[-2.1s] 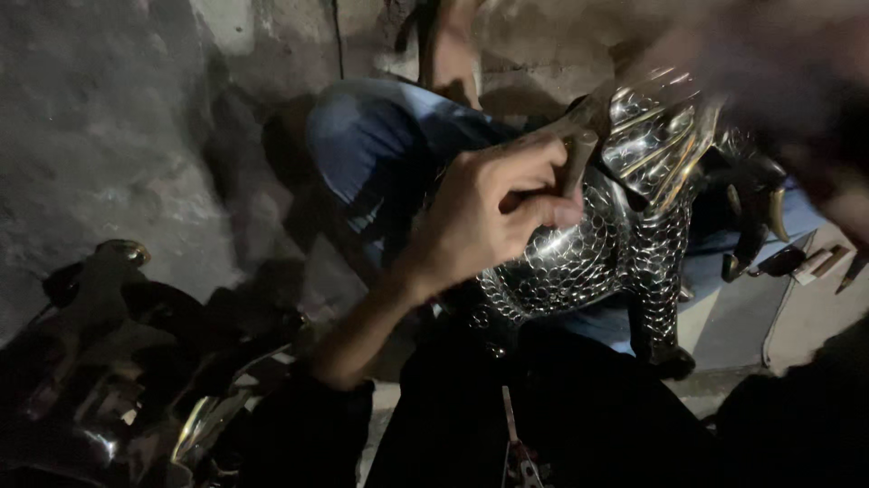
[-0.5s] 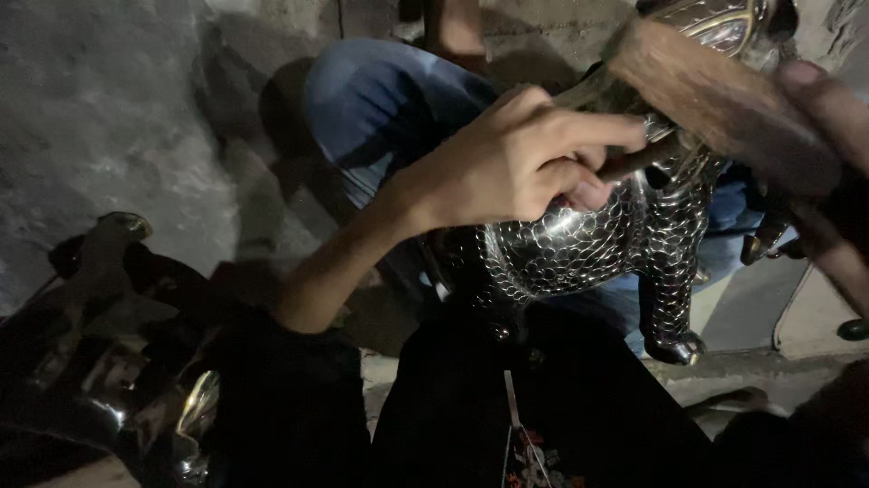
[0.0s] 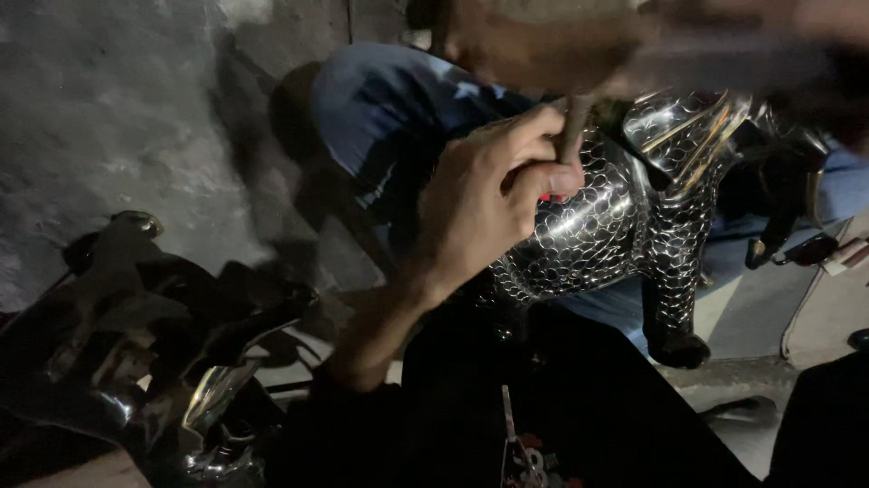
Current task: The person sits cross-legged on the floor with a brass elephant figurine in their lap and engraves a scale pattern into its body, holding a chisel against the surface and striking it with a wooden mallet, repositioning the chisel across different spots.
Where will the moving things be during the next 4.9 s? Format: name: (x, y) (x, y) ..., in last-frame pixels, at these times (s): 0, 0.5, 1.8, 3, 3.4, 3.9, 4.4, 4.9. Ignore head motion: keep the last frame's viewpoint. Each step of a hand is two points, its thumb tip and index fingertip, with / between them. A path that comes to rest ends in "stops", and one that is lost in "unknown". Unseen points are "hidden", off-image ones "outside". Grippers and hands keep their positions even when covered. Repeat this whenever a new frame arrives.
metal chisel: (570, 136) (537, 150) (605, 144) (512, 161) (512, 162) (548, 137) (603, 141) (640, 158)
wooden mallet: (638, 57) (588, 74) (663, 72) (806, 38) (586, 82) (637, 40) (831, 59) (820, 146)
left hand: (567, 158)/(569, 148) (542, 170)/(551, 172) (596, 175)/(600, 147) (546, 176)/(529, 173) (547, 177)/(531, 178) (562, 161)/(554, 154) (592, 157)/(618, 111) (610, 169)/(635, 169)
right hand: (739, 103)/(744, 63) (696, 64)/(697, 23) (762, 125)/(772, 84) (762, 101)/(768, 63) (748, 84)/(751, 48) (730, 80)/(732, 44) (720, 91)/(722, 54) (790, 195)/(797, 154)

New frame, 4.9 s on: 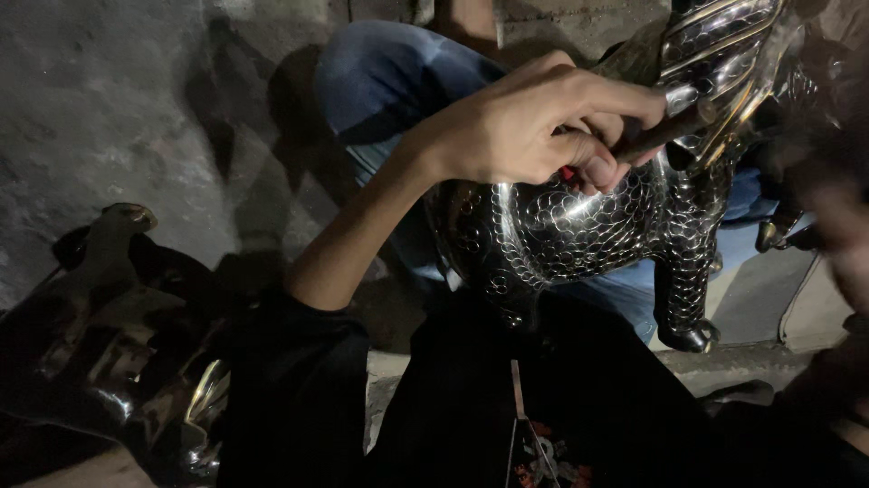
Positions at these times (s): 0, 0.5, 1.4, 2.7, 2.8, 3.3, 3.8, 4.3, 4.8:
metal chisel: (653, 140) (592, 116) (522, 128) (685, 182) (688, 187) (675, 211) (651, 226) (655, 210) (649, 171)
wooden mallet: (828, 129) (731, 36) (776, 26) (811, 261) (815, 258) (794, 230) (777, 286) (802, 257) (846, 236)
left hand: (621, 152)/(648, 151) (578, 136)/(592, 104) (538, 147)/(544, 143) (638, 189)/(701, 177) (641, 192)/(710, 180) (631, 193)/(694, 191) (622, 214)/(700, 219) (611, 193)/(680, 192) (601, 156)/(657, 159)
right hand: (798, 179)/(803, 137) (762, 84)/(763, 48) (737, 73)/(729, 39) (816, 262)/(779, 268) (806, 275)/(776, 277) (769, 297)/(780, 280) (751, 304)/(798, 272) (752, 277)/(830, 224) (776, 274)/(801, 232)

